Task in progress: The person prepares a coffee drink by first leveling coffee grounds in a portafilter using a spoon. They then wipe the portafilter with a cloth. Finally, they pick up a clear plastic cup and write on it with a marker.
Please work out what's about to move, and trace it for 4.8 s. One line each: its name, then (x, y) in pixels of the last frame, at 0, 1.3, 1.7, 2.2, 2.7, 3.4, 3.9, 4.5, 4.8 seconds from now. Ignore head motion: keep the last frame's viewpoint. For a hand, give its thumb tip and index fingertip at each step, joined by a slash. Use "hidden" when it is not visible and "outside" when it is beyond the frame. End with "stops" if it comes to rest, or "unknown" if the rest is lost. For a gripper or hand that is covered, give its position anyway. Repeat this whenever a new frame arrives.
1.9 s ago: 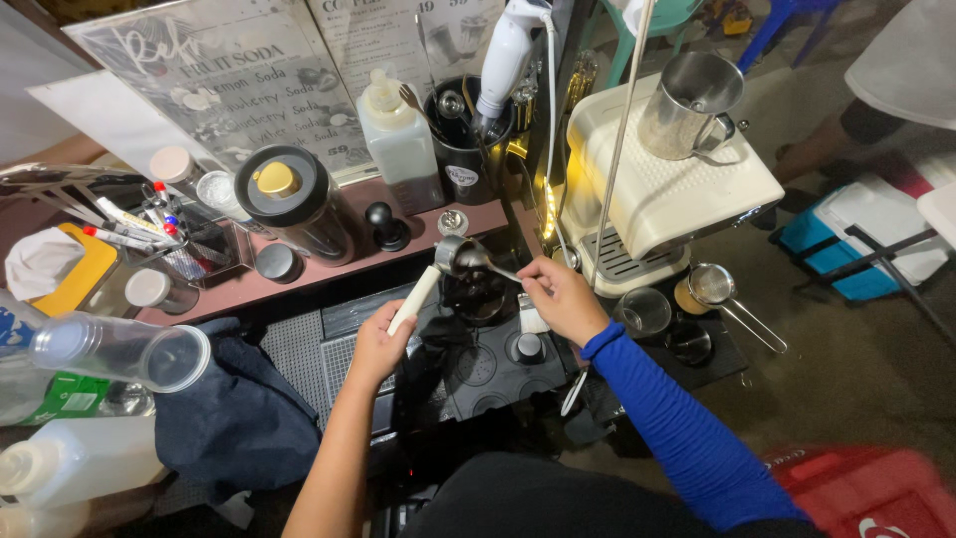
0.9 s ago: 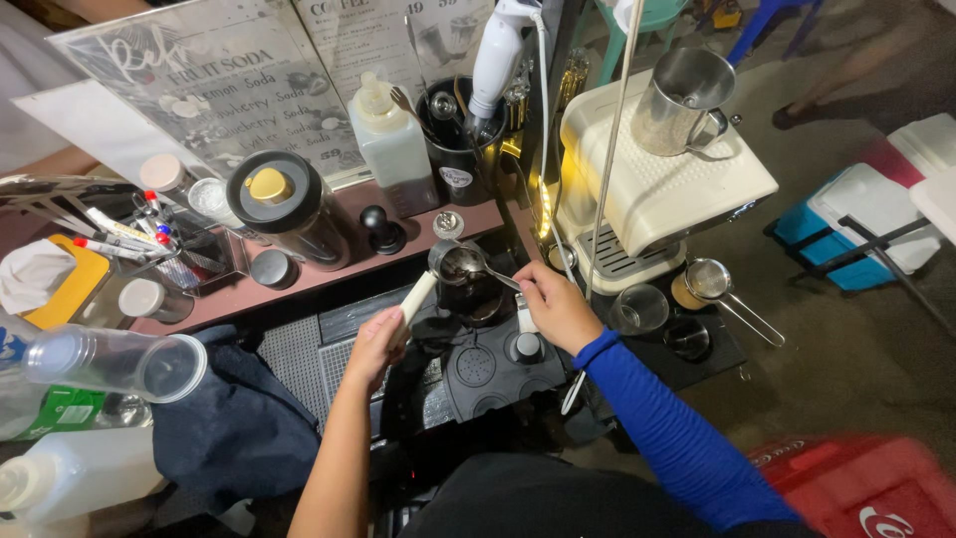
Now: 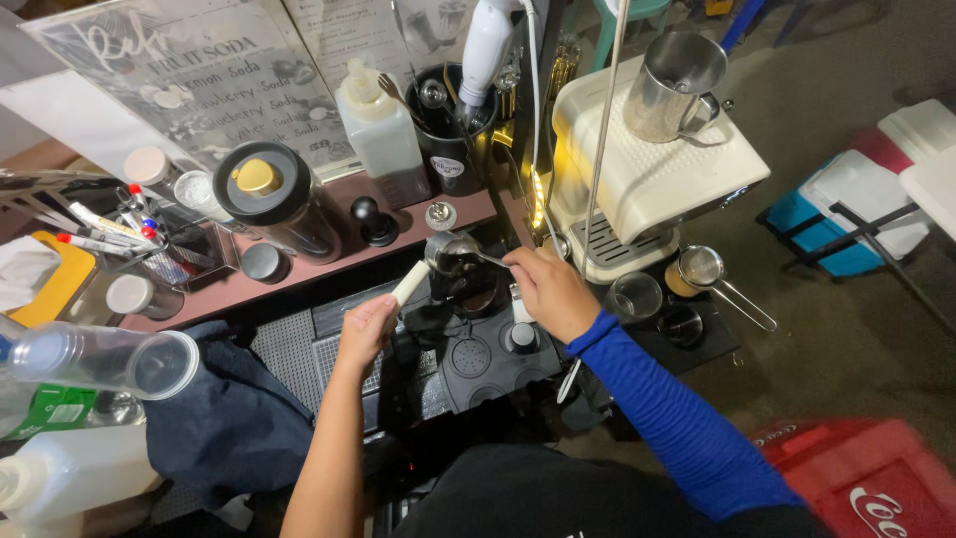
metal spoon: (487, 257) (496, 278) (499, 276) (498, 286) (500, 284) (501, 277) (498, 281) (500, 274) (501, 268)
left hand: (391, 301)/(403, 305) (406, 300)/(407, 293) (410, 299)/(410, 294) (409, 302)/(410, 295) (410, 302)/(406, 296) (414, 304)/(409, 295) (415, 299)/(409, 289) (415, 301)/(410, 296) (396, 310)/(407, 313)
right hand: (514, 270)/(509, 261) (515, 288)/(509, 279) (518, 295)/(514, 282) (517, 300)/(512, 288) (516, 293)/(511, 284) (523, 290)/(519, 280) (524, 300)/(522, 289) (524, 294)/(520, 280) (532, 292)/(526, 281)

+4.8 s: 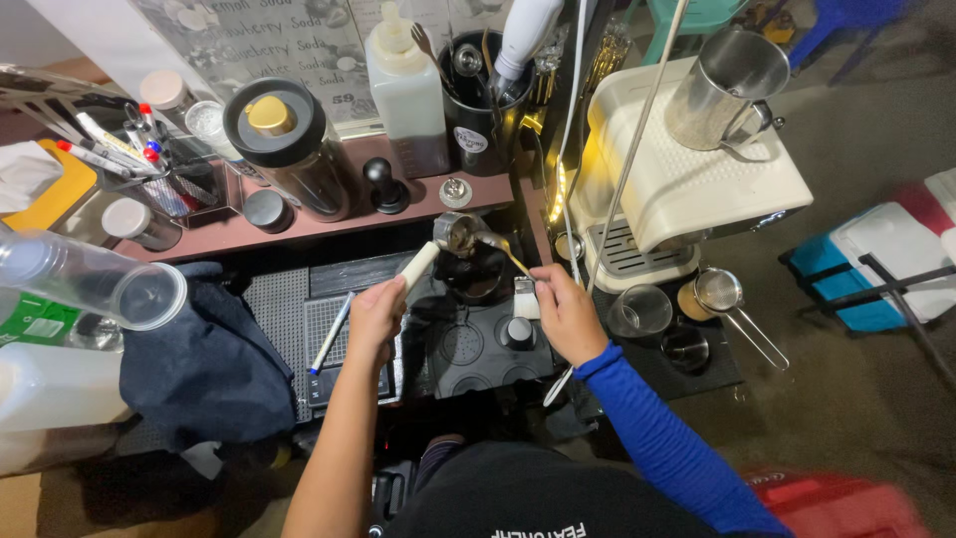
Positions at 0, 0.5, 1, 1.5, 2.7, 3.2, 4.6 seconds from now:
steel portafilter with white handle: (436, 248) (437, 249) (434, 246) (436, 248) (437, 272) (461, 258) (468, 267)
left hand: (398, 283)/(409, 288) (395, 278)/(421, 286) (394, 277)/(422, 284) (397, 280)/(427, 287) (410, 315)/(435, 316) (442, 299)/(464, 305) (467, 300)/(481, 307)
right hand: (540, 286)/(535, 275) (545, 271)/(538, 260) (544, 278)/(537, 268) (540, 280)/(533, 268) (496, 210)/(502, 190) (507, 337)/(509, 327) (479, 294)/(485, 285)

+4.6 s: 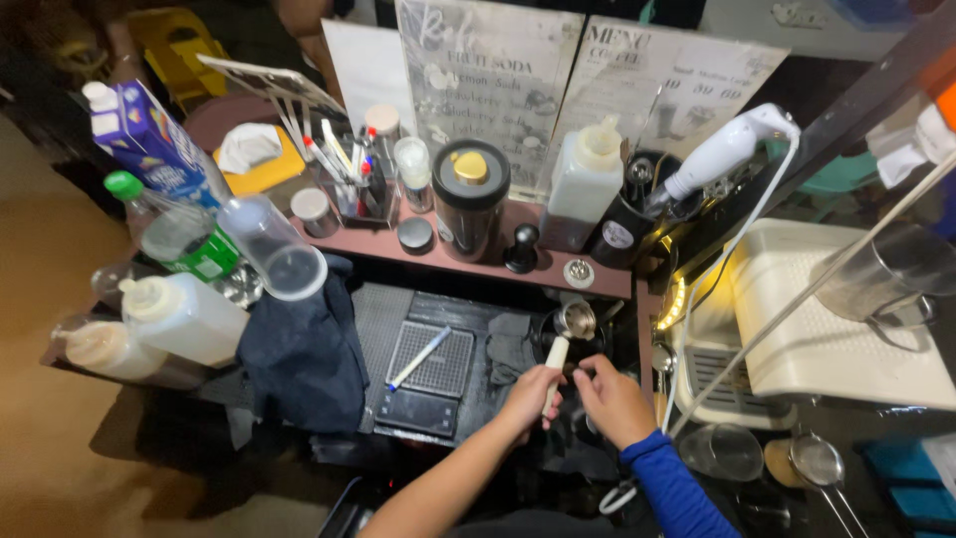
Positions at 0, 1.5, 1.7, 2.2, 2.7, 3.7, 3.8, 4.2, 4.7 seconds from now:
steel portafilter with white handle: (563, 339) (415, 412) (432, 408) (475, 481) (514, 495) (507, 488) (504, 497) (502, 491) (484, 506)
small grey cloth: (508, 348) (494, 395) (523, 446) (488, 451) (527, 447) (531, 428) (533, 433) (527, 418) (517, 447)
left hand: (554, 371)/(563, 381) (375, 438)/(416, 468) (397, 429)/(434, 457) (467, 456)/(484, 486) (508, 489)/(516, 518) (488, 490)/(491, 528) (490, 496)/(494, 533) (489, 484)/(502, 531) (470, 500)/outside
right hand: (578, 371)/(584, 364) (503, 352)/(513, 360) (532, 380)/(524, 386) (474, 433)/(498, 388) (578, 414)/(536, 388) (556, 400)/(544, 375) (563, 399)/(548, 373) (556, 400)/(523, 383) (550, 376)/(505, 382)

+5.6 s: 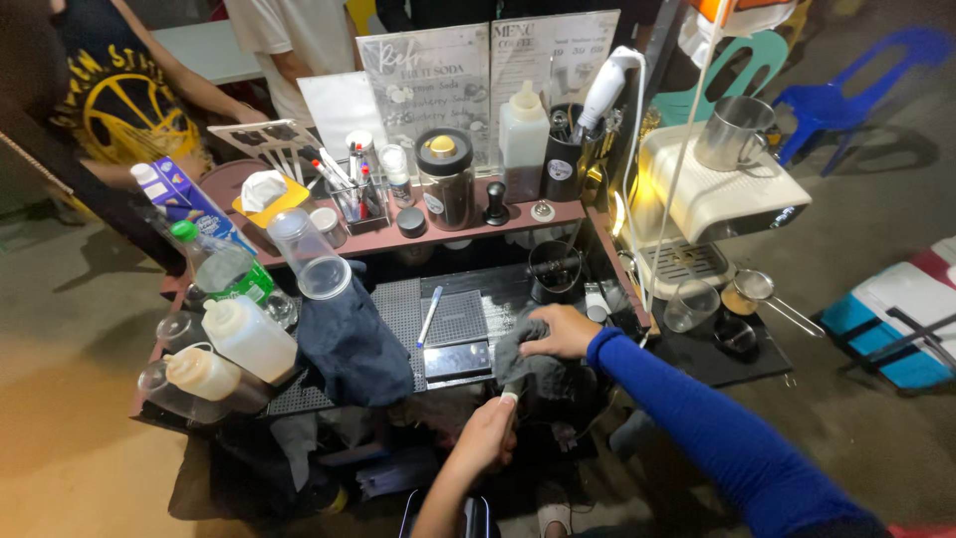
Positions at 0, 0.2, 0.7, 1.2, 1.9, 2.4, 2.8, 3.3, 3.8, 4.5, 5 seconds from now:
steel portafilter with white handle: (509, 396) (512, 387) (492, 362) (480, 369) (491, 369) (509, 349) (499, 333) (493, 346) (542, 328) (575, 348) (550, 339)
small grey cloth: (526, 359) (538, 357) (518, 368) (531, 343) (512, 372) (531, 343) (559, 339) (554, 390) (573, 399) (610, 422) (619, 444)
left hand: (509, 397)/(514, 420) (509, 403)/(510, 422) (495, 393)/(494, 395) (480, 397)/(489, 414) (492, 398)/(494, 417) (512, 371)/(508, 379) (519, 365)/(515, 369) (536, 392)/(516, 381) (572, 381)/(553, 372) (571, 416)/(564, 389) (553, 376)/(554, 376)
right hand: (524, 350)/(520, 333) (532, 350)/(530, 334) (517, 335)/(511, 343) (549, 319)/(546, 299) (518, 365)/(499, 345) (531, 336)/(519, 322) (581, 331)/(560, 309) (575, 385)/(559, 372) (601, 405)/(602, 379) (591, 409)/(591, 414) (624, 392)/(611, 405)

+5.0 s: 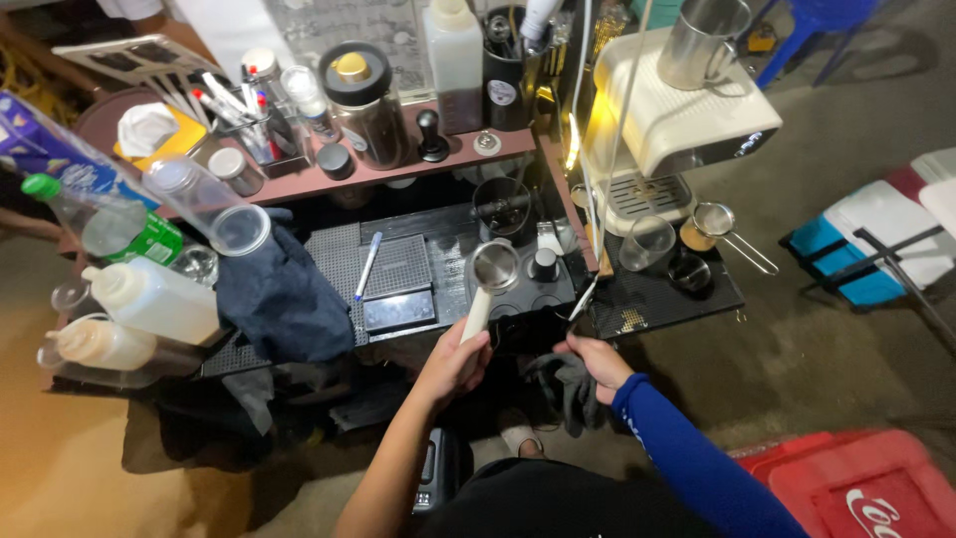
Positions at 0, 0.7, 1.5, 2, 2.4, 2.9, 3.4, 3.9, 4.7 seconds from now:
steel portafilter with white handle: (484, 293) (469, 289) (470, 291) (470, 301) (469, 287) (448, 275) (465, 274) (465, 278) (448, 273)
small grey cloth: (565, 389) (594, 288) (513, 297) (525, 291) (501, 304) (521, 307) (523, 276) (508, 311) (520, 309)
left hand: (485, 334)/(489, 331) (475, 332)/(475, 327) (468, 339)/(454, 331) (460, 346)/(446, 341) (468, 335)/(454, 325) (459, 325)/(456, 326) (460, 327)/(449, 314) (458, 326)/(443, 311) (453, 320)/(445, 314)
right hand: (571, 337)/(558, 350) (622, 274)/(591, 258) (507, 289)/(497, 285) (506, 286)/(508, 271) (495, 277)/(483, 283) (537, 311)/(519, 305) (513, 295)/(513, 261) (499, 301)/(493, 296) (547, 297)/(536, 281)

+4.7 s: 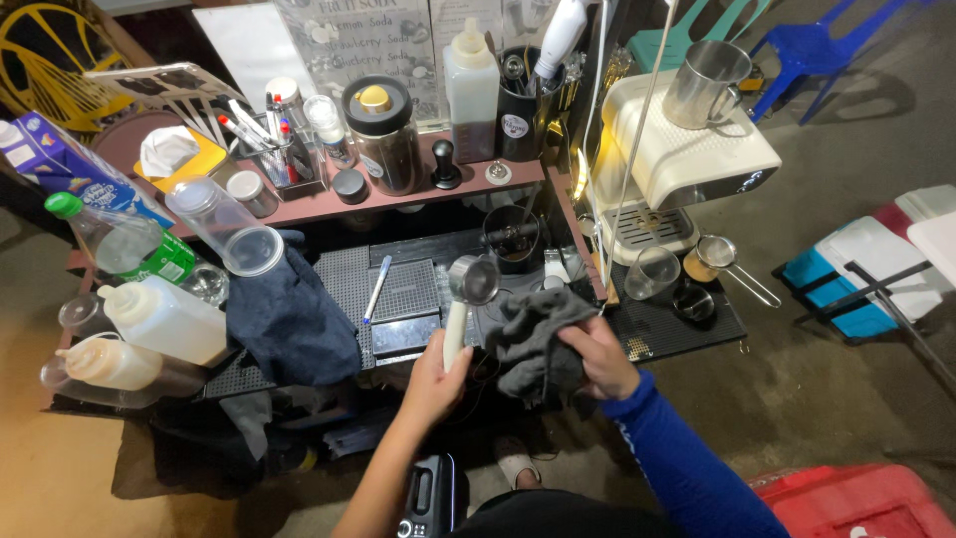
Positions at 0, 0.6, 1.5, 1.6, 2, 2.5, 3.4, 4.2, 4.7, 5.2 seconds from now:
steel portafilter with white handle: (463, 303) (480, 322) (499, 326) (500, 326) (506, 317) (477, 309) (476, 336) (465, 313) (455, 312) (475, 302)
small grey cloth: (535, 341) (560, 287) (566, 285) (565, 286) (556, 287) (560, 310) (498, 310) (492, 312) (507, 317) (574, 327)
left hand: (467, 350)/(459, 344) (468, 377)/(471, 365) (475, 376)/(465, 367) (478, 377)/(467, 367) (492, 376)/(475, 362) (483, 360)/(475, 352) (486, 381)/(478, 382) (466, 361)/(453, 354) (461, 354)/(461, 351) (480, 336)/(482, 348)
right hand: (562, 329)/(551, 313) (530, 314)/(536, 290) (534, 308)/(544, 272) (534, 308)/(543, 265) (542, 303)/(547, 302) (549, 315)/(555, 296) (503, 341)/(499, 318) (495, 325)/(486, 306) (533, 322)/(527, 310) (614, 321)/(605, 312)

